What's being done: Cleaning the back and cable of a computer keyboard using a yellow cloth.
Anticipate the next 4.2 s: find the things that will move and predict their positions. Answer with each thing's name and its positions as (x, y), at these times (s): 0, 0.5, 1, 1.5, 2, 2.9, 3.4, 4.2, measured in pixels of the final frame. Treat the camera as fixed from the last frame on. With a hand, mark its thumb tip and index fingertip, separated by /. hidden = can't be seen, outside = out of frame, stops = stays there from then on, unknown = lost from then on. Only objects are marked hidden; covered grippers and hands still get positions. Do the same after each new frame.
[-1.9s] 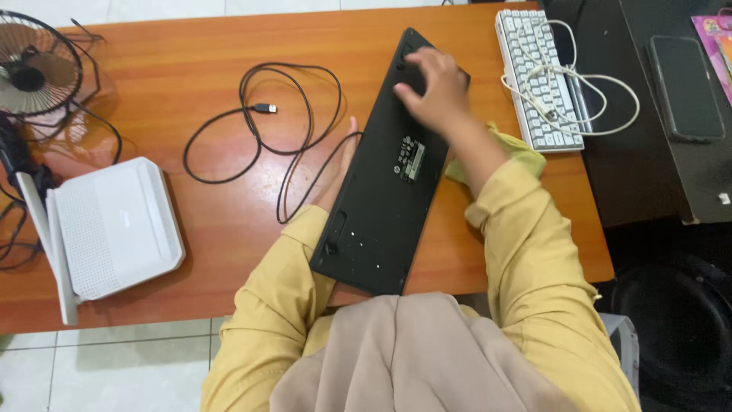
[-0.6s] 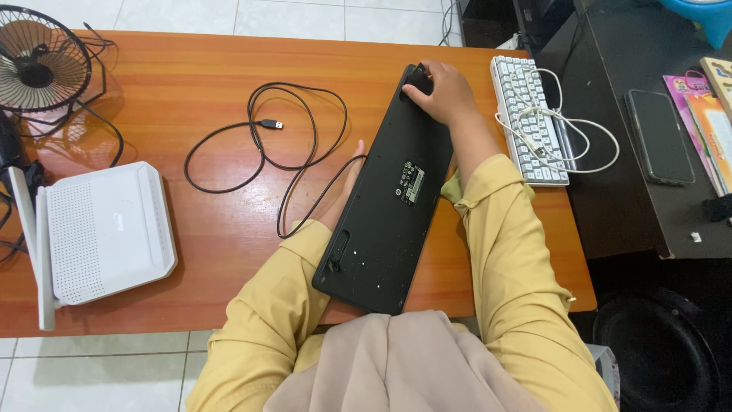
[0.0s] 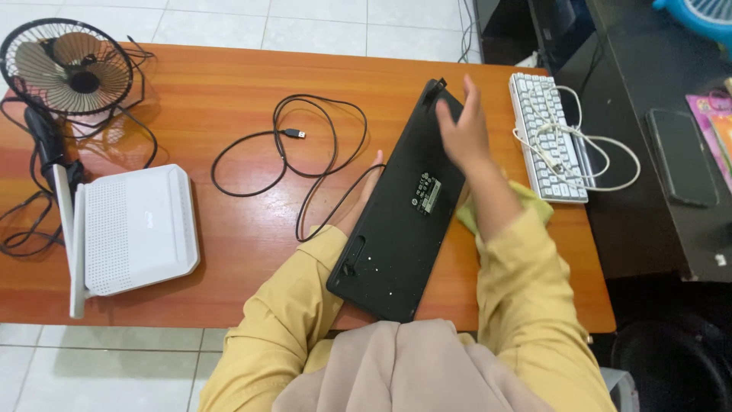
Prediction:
black and silver wired keyboard: (400, 203) (397, 187) (402, 185) (413, 191) (463, 194) (519, 181) (482, 197) (401, 265)
left hand: (292, 130)/(316, 162) (328, 203)/(352, 238) (380, 132)/(403, 162) (364, 141)/(400, 147) (381, 142)/(401, 138) (368, 130)/(366, 129) (332, 220)/(326, 196) (259, 249)/(295, 261)
right hand: (437, 108)/(464, 81) (353, 308)/(350, 235) (373, 303)/(358, 240) (418, 308)/(380, 238) (511, 314)/(462, 251) unknown

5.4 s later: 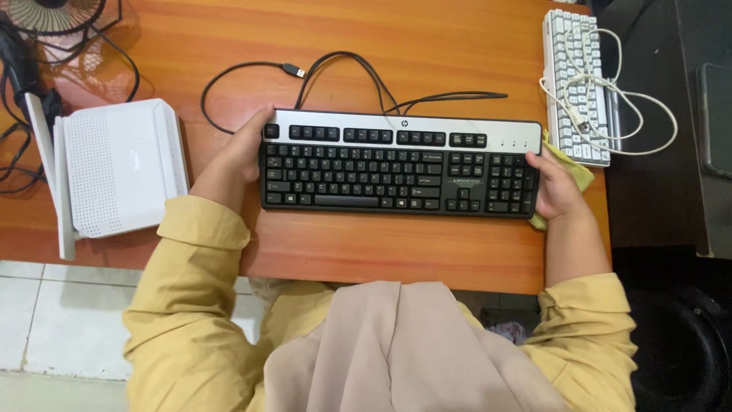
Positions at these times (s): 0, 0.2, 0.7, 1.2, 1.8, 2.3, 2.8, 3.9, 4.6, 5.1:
black and silver wired keyboard: (400, 164) (393, 164) (383, 176) stops
left hand: (269, 108)/(293, 122) (262, 108)/(285, 119) (256, 115)/(272, 125) (253, 116)/(261, 133) (233, 103)/(234, 107) (354, 193)/(324, 141) (391, 240)/(382, 180) (251, 119)/(251, 128) (254, 116)/(262, 122) (233, 103)/(255, 117)
right hand: (525, 154)/(517, 131) (518, 162)/(512, 137) (512, 174)/(510, 163) (522, 163)/(522, 146) (541, 155)/(537, 144) (471, 188)/(503, 146) (424, 229)/(446, 177) (416, 239)/(427, 189) (528, 167)/(527, 153) (529, 163)/(525, 156)

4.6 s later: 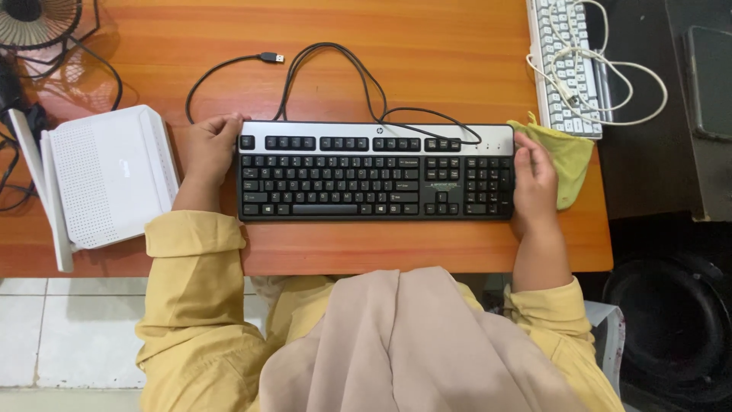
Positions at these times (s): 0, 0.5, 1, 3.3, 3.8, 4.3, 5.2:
black and silver wired keyboard: (376, 171) (374, 171) (373, 169) hidden hidden hidden (395, 146)
left hand: (239, 116)/(247, 122) (216, 104)/(240, 116) (233, 114)/(248, 131) (329, 31)/(349, 31) (356, 85)/(370, 96) (347, 89)/(400, 98) (351, 152)/(381, 161)
right hand: (517, 149)/(515, 135) (518, 145)/(514, 139) (513, 146)/(503, 145) unknown

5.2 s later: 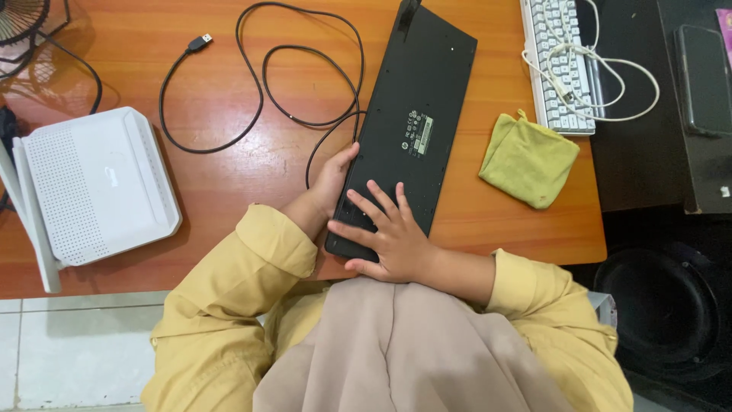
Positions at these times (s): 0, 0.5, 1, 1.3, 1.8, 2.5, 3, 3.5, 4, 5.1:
black and silver wired keyboard: (403, 135) (404, 137) (405, 135) (405, 137) (404, 139) (402, 144) (398, 150) (398, 151) (397, 149) (409, 118)
left hand: (356, 143)/(386, 151) (351, 137)/(381, 143) (349, 135)/(381, 143) (349, 137)/(382, 144) (348, 135)/(382, 144) (350, 137)/(381, 143) (350, 139)/(382, 146) (350, 138)/(380, 145) (350, 137)/(380, 145) (351, 85)/(386, 106)
right hand: (345, 268)/(332, 226) (347, 261)/(336, 213) (349, 275)/(333, 244) (349, 265)/(335, 238) (350, 253)/(342, 217) (419, 40)/outside (427, 45)/(414, 21) (425, 47)/(417, 8) (428, 41)/(417, 18) (500, 189)/(508, 158)

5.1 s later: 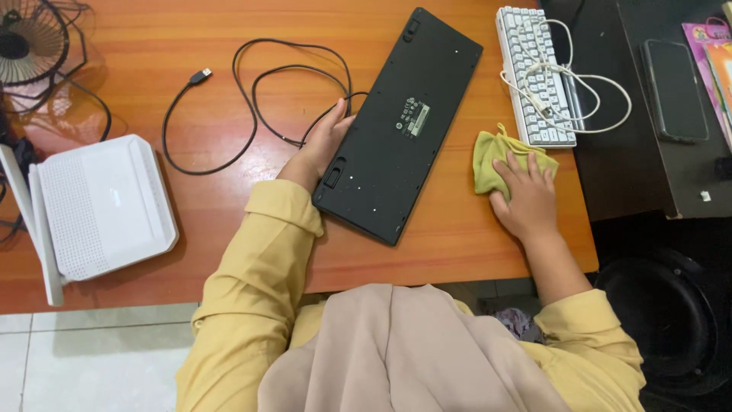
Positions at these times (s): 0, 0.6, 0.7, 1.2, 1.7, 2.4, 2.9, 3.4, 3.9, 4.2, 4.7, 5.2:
yellow cloth: (511, 164) (387, 155) (387, 156) (431, 111) (355, 209) (431, 114) (376, 177) (363, 191) (414, 126) (450, 101) stops
right hand: (492, 191)/(498, 161) (393, 169)/(383, 125) (384, 180)/(371, 128) (398, 146)/(392, 111) (355, 257)/(320, 235) (404, 139)/(397, 107) (360, 218)/(332, 186) (364, 234)/(333, 206) (390, 158)/(382, 120) (425, 119)/(425, 89) stops

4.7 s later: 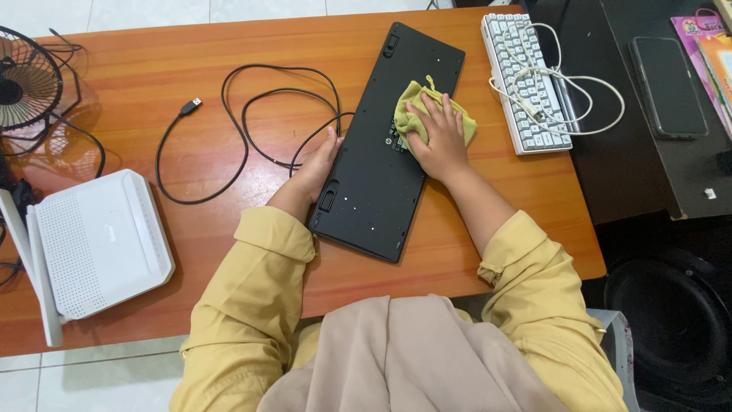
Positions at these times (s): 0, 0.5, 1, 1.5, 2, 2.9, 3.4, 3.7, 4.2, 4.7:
yellow cloth: (432, 116) (432, 116) (432, 116) (433, 115) (431, 115) (344, 221) (426, 119) (368, 182) (346, 213) (413, 125)
left hand: (331, 126)/(357, 136) (333, 127)/(359, 137) (351, 145)/(362, 138) (342, 139)/(359, 138) (348, 148)/(364, 137) (331, 126)/(358, 135) (330, 124)/(360, 132) (323, 123)/(352, 134) stops
right hand: (410, 135)/(407, 105) (409, 135)/(407, 106) (409, 135)/(407, 106) (408, 135)/(407, 106) (400, 142)/(406, 104) (351, 269)/(312, 242) (401, 144)/(396, 111) (362, 221)/(332, 187) (348, 257)/(315, 233) (389, 153)/(380, 118)

